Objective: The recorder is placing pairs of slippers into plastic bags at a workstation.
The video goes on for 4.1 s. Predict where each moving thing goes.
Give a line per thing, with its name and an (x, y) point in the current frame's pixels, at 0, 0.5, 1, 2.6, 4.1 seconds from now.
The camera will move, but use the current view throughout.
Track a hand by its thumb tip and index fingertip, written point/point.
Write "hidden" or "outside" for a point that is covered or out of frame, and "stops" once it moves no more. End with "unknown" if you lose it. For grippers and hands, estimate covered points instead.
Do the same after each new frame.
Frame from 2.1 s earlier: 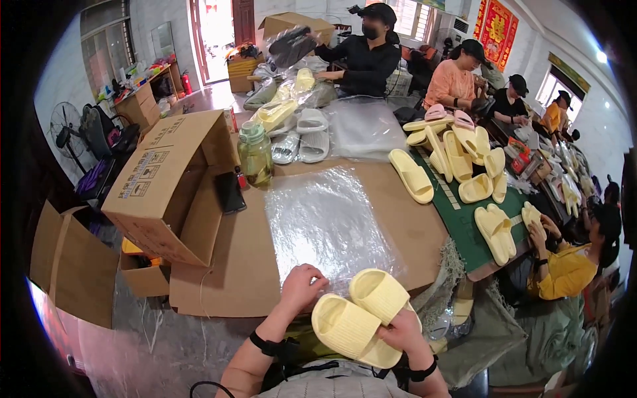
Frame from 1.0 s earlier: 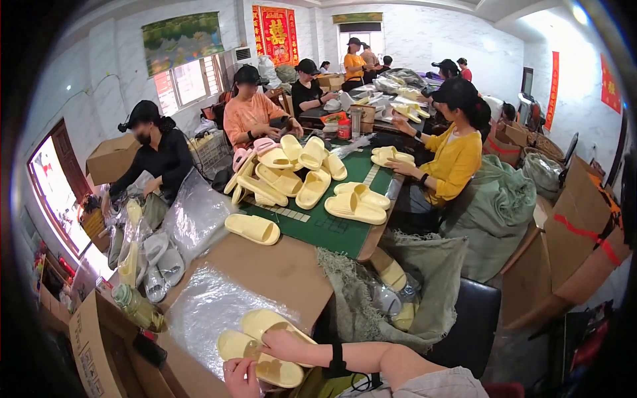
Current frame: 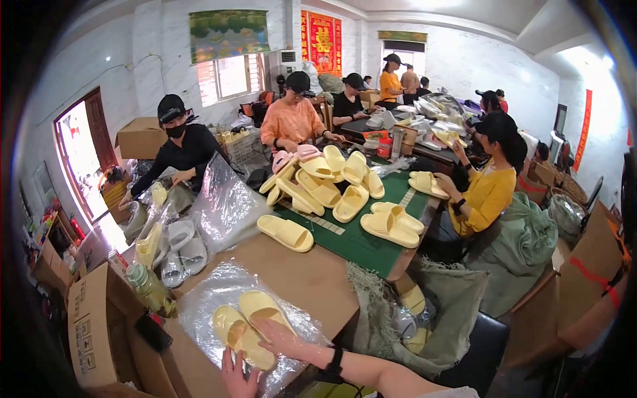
right hand: (260, 345)/(256, 321) outside outside unknown

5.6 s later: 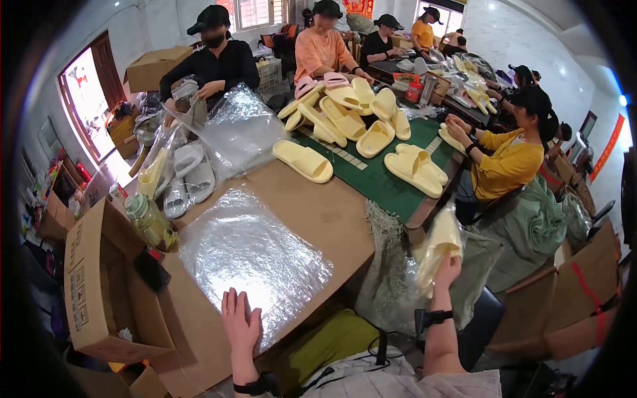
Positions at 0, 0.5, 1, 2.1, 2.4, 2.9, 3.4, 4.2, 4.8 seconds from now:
pair of yellow slippers: (438, 249) (425, 283) stops
pair of yellow slippers: (416, 169) (416, 169) (413, 169) (349, 209) (343, 219) (348, 228) (325, 282) (347, 288) (321, 302)
clear plastic bag: (438, 249) (425, 283) stops
left hand: (258, 311)/(244, 294) (260, 310)/(245, 294) (263, 309)/(249, 295) (263, 306)/(250, 292) (265, 305)/(251, 291) (269, 308)/(253, 292) (274, 312)/(257, 294) (264, 300)/(261, 296) (283, 301)/(279, 297)
right hand: (447, 253)/(445, 257) (418, 224)/(430, 214) (396, 182)/(409, 170) (352, 209)/(358, 195) (345, 217)/(352, 211) (357, 225)/(358, 214) (329, 283)/(337, 278) (358, 288)/(354, 274) (321, 304)/(329, 298)

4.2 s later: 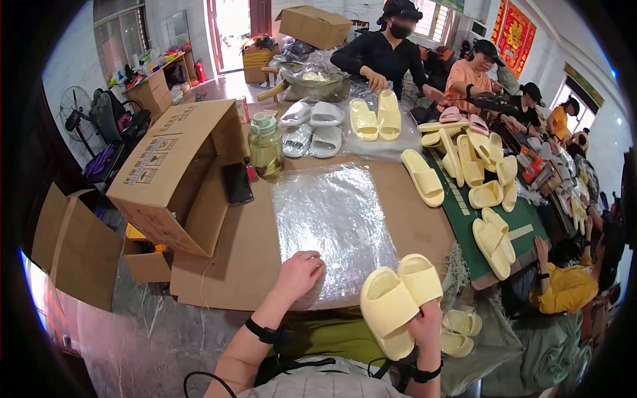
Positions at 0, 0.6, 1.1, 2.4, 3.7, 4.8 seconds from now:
pair of yellow slippers: (400, 301) (369, 300) (352, 283) (347, 251) (450, 286) (466, 338)
clear plastic bag: (333, 231) (334, 233) (335, 236) (337, 247) (455, 281) (468, 336)
left hand: (322, 269)/(321, 265) (344, 280)/(343, 275) (348, 290)/(350, 284) (326, 282)/(317, 243) (313, 276)/(305, 249) (318, 277)/(312, 255)
right hand: (407, 307)/(412, 294) (366, 303)/(376, 301) (353, 285)/(360, 281) (373, 286)/(373, 284) (453, 295)/(450, 292) (422, 186)/(427, 184)

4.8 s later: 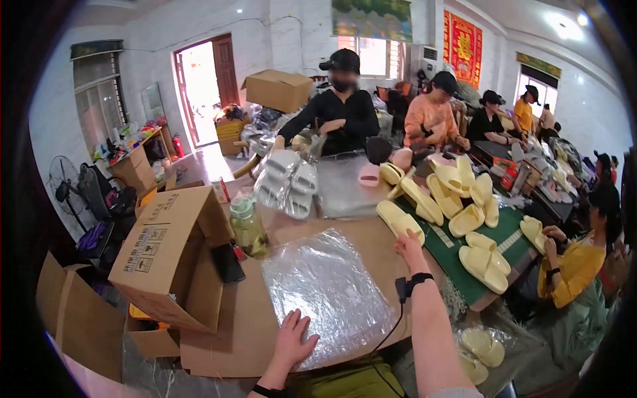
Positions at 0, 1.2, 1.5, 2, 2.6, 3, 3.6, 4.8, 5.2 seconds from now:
yellow slipper: (400, 223) (342, 307) (342, 308) (342, 308) (342, 308) (342, 308) (342, 308) (352, 292) (408, 308)
yellow slipper: (422, 200) (385, 298) (392, 298) (392, 297) (394, 297) (332, 294) (294, 296) (325, 299) (381, 314)
right hand: (400, 232)/(405, 228) (390, 261)/(392, 262) (404, 268)/(408, 264) (380, 312)/(398, 296) (392, 320)/(403, 306) (357, 321)/(365, 306) (299, 316)/(312, 306) (333, 290)/(347, 292) (390, 309)/(400, 314)

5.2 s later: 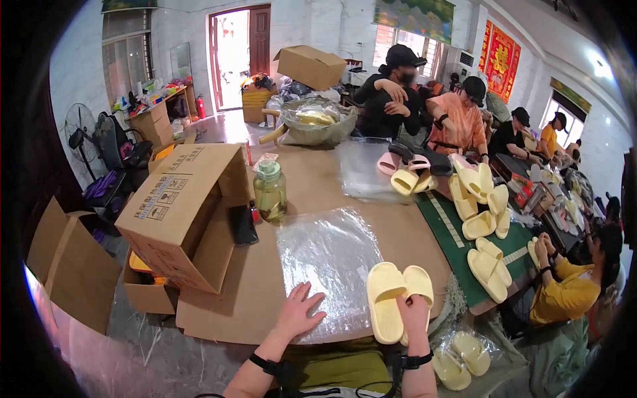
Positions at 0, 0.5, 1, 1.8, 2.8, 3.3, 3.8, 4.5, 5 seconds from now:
yellow slipper: (417, 298) (424, 298) (435, 307) (394, 326) (370, 285) (368, 287) (366, 280) (383, 288) (465, 327)
yellow slipper: (386, 301) (392, 302) (408, 318) (360, 349) (333, 284) (332, 285) (330, 284) (347, 289) (444, 326)
clear plastic bag: (328, 274) (328, 274) (338, 274) (339, 268) (345, 283) (341, 285) (342, 280) (357, 288) (454, 324)
left hand: (325, 314)/(322, 295) (327, 317)/(332, 303) (329, 311)/(328, 305) (335, 303)/(335, 298) (329, 329)/(332, 325) (321, 313)/(312, 287) (320, 313)/(311, 288) (316, 307)/(310, 287) (313, 310)/(307, 292)
right hand: (397, 297)/(405, 304) (404, 298)/(411, 303) (423, 316)/(424, 311) (374, 343)/(381, 340) (348, 302)/(367, 281) (373, 322)/(374, 319) (342, 283)/(358, 286) (360, 289)/(369, 294) (453, 336)/(455, 337)

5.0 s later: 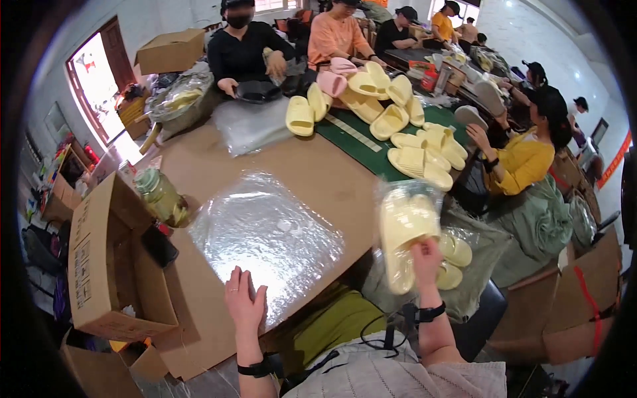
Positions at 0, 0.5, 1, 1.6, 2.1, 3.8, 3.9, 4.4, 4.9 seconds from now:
yellow slipper: (423, 231) (443, 248) (421, 246) (437, 250) stops
yellow slipper: (398, 241) (438, 275) (417, 260) (431, 283) stops
pair of yellow slippers: (420, 161) (420, 161) (420, 161) (401, 166) (333, 201) (305, 323) (309, 323) (320, 317) (306, 332)
clear plastic bag: (409, 234) (440, 258) (417, 255) (436, 258) stops
clear plastic bag: (267, 244) (267, 244) (267, 244) (267, 244) (267, 244) (250, 252) stops
left hand: (263, 289)/(247, 274) (266, 287)/(251, 273) (253, 300)/(237, 286) (264, 290)/(246, 277) (266, 288)/(249, 275) (256, 285)/(261, 278) (258, 285)/(262, 278) (265, 285)/(264, 280) (247, 273)/(253, 272)
right hand: (415, 244)/(418, 244) (406, 262)/(408, 259) (402, 250)/(399, 255) (379, 190)/(385, 178) (322, 227)/(322, 211) (354, 300)/(345, 283) (355, 302)/(346, 285) (366, 291)/(362, 272) (355, 311)/(345, 296)

